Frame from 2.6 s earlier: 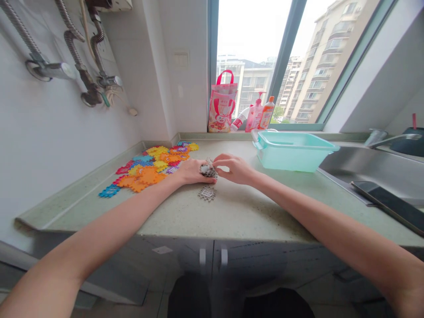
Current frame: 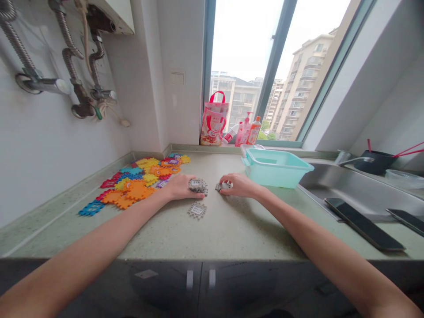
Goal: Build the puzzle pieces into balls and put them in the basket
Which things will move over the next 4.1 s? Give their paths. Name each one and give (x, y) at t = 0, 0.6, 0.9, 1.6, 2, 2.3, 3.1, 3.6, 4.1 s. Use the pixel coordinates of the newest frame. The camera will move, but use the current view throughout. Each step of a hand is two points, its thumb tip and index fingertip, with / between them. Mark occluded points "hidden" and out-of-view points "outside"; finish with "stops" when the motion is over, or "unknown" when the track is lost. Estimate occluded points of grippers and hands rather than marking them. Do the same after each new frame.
grey puzzle piece: (197, 210) (197, 210) (197, 210) (197, 210) (195, 211) (202, 190) hidden hidden hidden
pair of grey puzzle pieces: (223, 187) (199, 177) hidden hidden hidden hidden hidden hidden hidden
left hand: (205, 197)/(195, 189) (207, 198)/(197, 191) (204, 201)/(200, 184) (209, 198)/(211, 177) (202, 192)/(203, 180) (203, 195)/(204, 183) (208, 199)/(209, 172) (207, 197)/(208, 181) (203, 198)/(202, 187)
right hand: (221, 192)/(220, 186) (199, 184)/(197, 175) (200, 190)/(195, 183) (202, 188)/(200, 177) (194, 219)/(195, 208) (204, 198)/(197, 188) (202, 188)/(197, 183) (201, 186)/(199, 184) (215, 177)/(210, 171)

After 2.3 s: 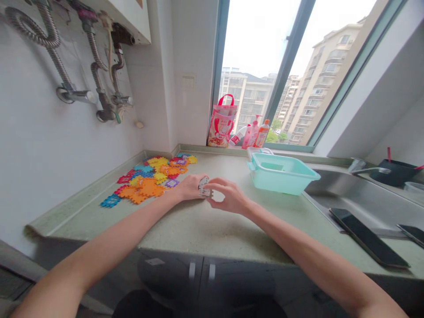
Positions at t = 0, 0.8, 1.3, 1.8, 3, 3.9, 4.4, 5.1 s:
stack of grey puzzle pieces: (203, 185) (206, 189) (207, 188) (209, 190) (212, 195) (210, 195) stops
stack of grey puzzle pieces: hidden hidden hidden hidden (225, 200) (231, 196) (226, 192) (271, 152)
left hand: (208, 195)/(209, 184) (213, 199)/(215, 174) (211, 198)/(214, 183) (208, 199)/(208, 188) (211, 199)/(215, 188) (212, 200)/(218, 191) (208, 198)/(215, 192) (209, 199)/(215, 193)
right hand: (209, 199)/(203, 190) (208, 189)/(203, 184) (206, 188)/(205, 185) (220, 179)/(216, 173) (219, 215)/(214, 188) (226, 202)/(219, 188) (220, 198)/(216, 184) (262, 152)/(265, 139)

